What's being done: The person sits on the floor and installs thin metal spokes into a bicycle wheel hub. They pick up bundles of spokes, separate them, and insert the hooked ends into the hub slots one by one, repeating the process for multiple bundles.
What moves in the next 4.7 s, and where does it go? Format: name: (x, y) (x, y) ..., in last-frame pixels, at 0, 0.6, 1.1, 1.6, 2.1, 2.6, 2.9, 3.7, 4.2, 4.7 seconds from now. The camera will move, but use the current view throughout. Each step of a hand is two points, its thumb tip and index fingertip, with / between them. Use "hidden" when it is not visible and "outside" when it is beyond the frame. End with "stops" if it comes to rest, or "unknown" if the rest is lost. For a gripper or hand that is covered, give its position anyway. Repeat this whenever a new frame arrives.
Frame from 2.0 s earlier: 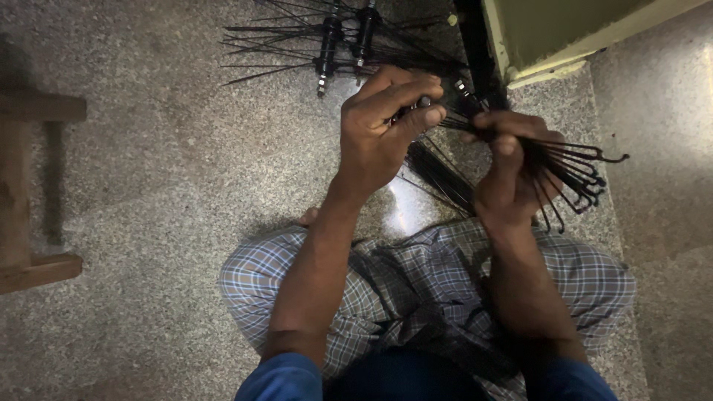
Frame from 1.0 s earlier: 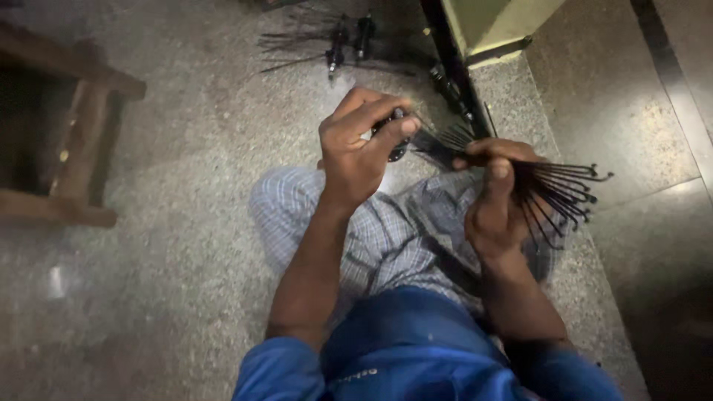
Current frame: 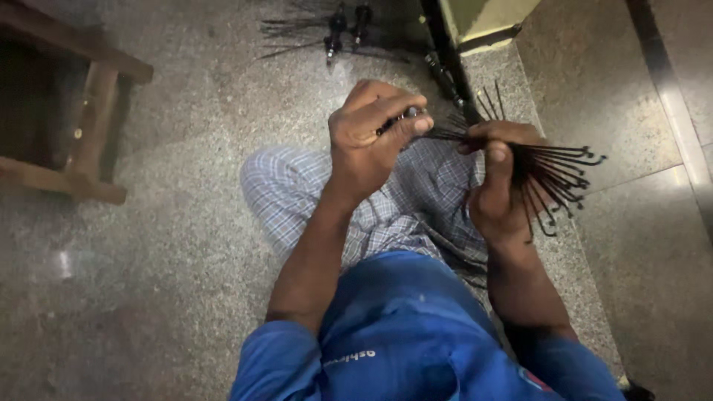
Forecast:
bundle of black hooked spokes: (513, 153) (497, 152) (499, 150) (492, 156) (488, 138) (518, 156) (517, 158) (509, 159) (506, 155) (505, 154)
left hand: (428, 124)/(421, 103) (431, 134)/(428, 110) (430, 129)/(426, 110) (433, 132)/(429, 112) (396, 104)/(408, 96) (427, 120)/(422, 107) (437, 123)/(428, 114) (434, 118)/(421, 108) (436, 124)/(425, 114) (438, 125)/(427, 115)
right hand: (496, 143)/(485, 137) (480, 143)/(470, 138) (480, 140)/(470, 134) (468, 143)/(464, 140) (469, 137)/(462, 131) (510, 151)/(500, 140) (506, 153)/(499, 139) (496, 160)/(493, 146) (493, 151)/(489, 137) (490, 149)/(484, 136)

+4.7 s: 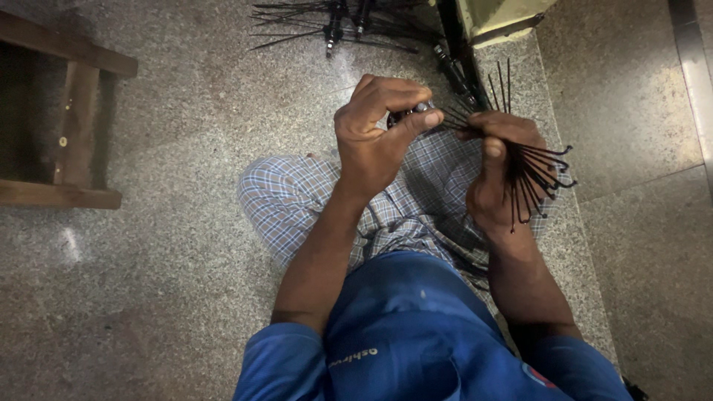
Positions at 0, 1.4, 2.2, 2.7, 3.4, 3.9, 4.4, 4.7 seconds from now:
black bicycle wheel hub: (409, 116) (408, 112) (407, 113) (403, 113) (403, 112) (405, 112) (392, 75) (396, 84)
bundle of black hooked spokes: (508, 144) (517, 141) (501, 140) (470, 142) (514, 145) (502, 136) (489, 137) (482, 137)
left hand: (437, 116)/(425, 105) (431, 107)/(427, 88) (431, 110)/(427, 93) (425, 108)/(423, 91) (425, 107)/(425, 87) (426, 106)/(425, 87) (400, 69)/(408, 50) (417, 91)/(413, 67)
right hand: (492, 139)/(486, 125) (504, 133)/(493, 122) (487, 134)/(476, 123) (449, 147)/(450, 130) (507, 138)/(500, 122) (492, 134)/(486, 118) (483, 134)/(485, 114) (479, 126)/(476, 115)

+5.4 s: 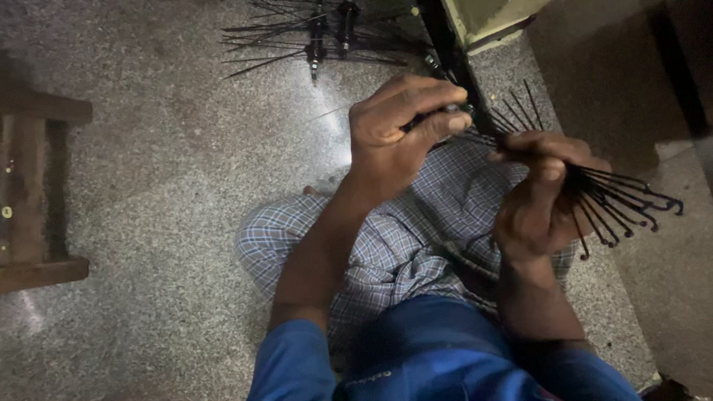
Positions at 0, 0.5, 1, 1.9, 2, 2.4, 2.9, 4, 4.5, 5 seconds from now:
black bicycle wheel hub: (436, 119) (440, 120) (438, 117) (440, 117) (438, 117) (439, 118) (442, 118) (421, 116) (424, 119) (419, 113)
bundle of black hooked spokes: (559, 169) (560, 175) (544, 178) (549, 179) (553, 178) (548, 171) (545, 168) (467, 210) (524, 179) (510, 165)
left hand: (464, 121)/(461, 97) (467, 120)/(465, 96) (468, 117)/(464, 96) (468, 116)/(465, 96) (467, 115)/(464, 98) (469, 118)/(467, 100) (472, 118)/(469, 98) (451, 112)/(436, 105) (455, 117)/(440, 108) (448, 109)/(433, 100)
right hand: (554, 166)/(546, 148) (555, 171)/(549, 152) (541, 178)/(537, 156) (543, 177)/(539, 158) (546, 175)/(535, 155) (543, 164)/(538, 146) (539, 161)/(534, 141) (457, 200)/(457, 194) (511, 171)/(502, 162) (500, 153)/(490, 138)

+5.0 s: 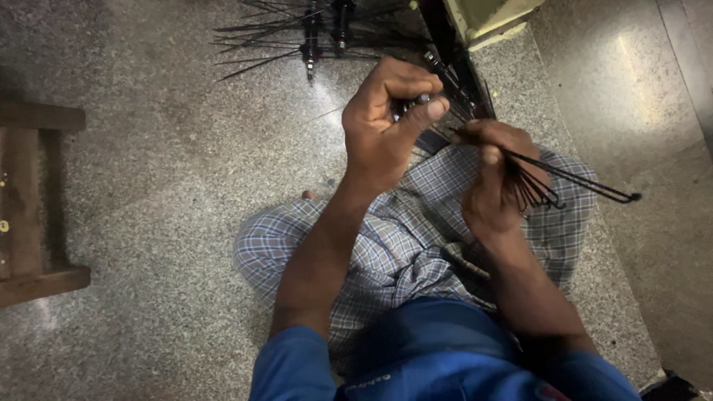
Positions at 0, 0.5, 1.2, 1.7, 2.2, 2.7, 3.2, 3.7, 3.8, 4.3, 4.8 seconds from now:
bundle of black hooked spokes: (505, 158) (493, 151) (487, 147) (499, 132) (492, 149) (488, 140) (493, 133) (503, 116) (502, 117) (486, 146) (515, 138)
right hand: (494, 146)/(484, 131) (479, 136)/(467, 123) (471, 128)/(460, 122) (482, 125)/(477, 113) (480, 134)/(463, 127) (474, 123)/(462, 121) (474, 115)/(466, 111) (493, 102)/(478, 104) (489, 101)/(477, 103) (457, 131)/(458, 133) (497, 124)/(491, 126)

